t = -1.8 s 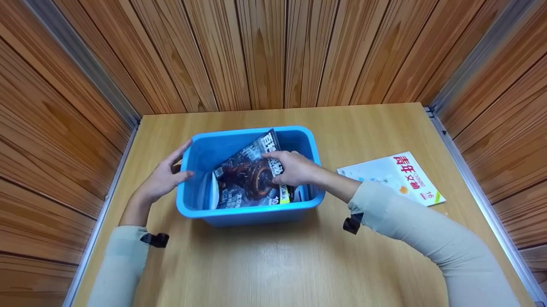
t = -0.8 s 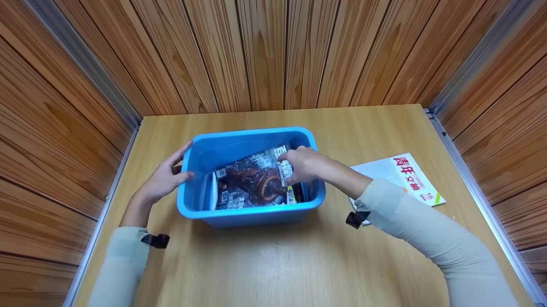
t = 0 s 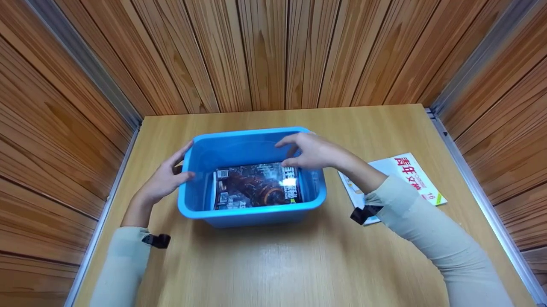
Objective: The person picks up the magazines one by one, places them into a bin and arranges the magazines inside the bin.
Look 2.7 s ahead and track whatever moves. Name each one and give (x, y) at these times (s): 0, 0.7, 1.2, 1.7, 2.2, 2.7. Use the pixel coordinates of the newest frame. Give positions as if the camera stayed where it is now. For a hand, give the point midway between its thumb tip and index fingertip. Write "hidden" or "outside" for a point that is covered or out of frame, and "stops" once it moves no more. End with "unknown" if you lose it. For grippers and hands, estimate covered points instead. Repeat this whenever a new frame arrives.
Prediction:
right hand: (282, 156) (306, 139) (328, 138) (353, 135) (375, 134) (398, 134)

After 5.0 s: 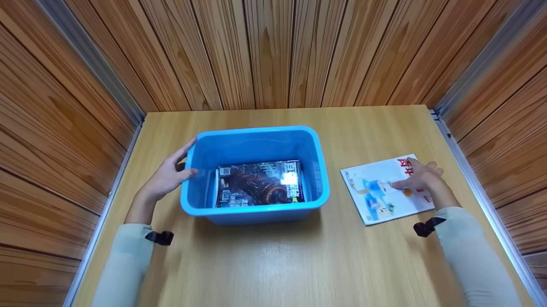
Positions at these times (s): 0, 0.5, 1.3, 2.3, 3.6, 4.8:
white magazine with red title: (391, 188) (391, 188) (385, 185) (380, 183) (372, 170) (379, 151)
right hand: (405, 171) (405, 171) (408, 170) (408, 169) (403, 155) (415, 140)

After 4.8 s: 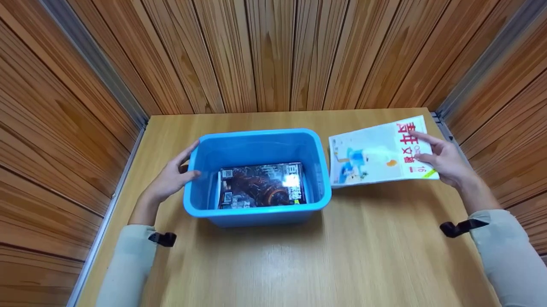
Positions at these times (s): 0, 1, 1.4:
white magazine with red title: (380, 153) (382, 128) (389, 118)
right hand: (416, 142) (425, 120) (433, 111)

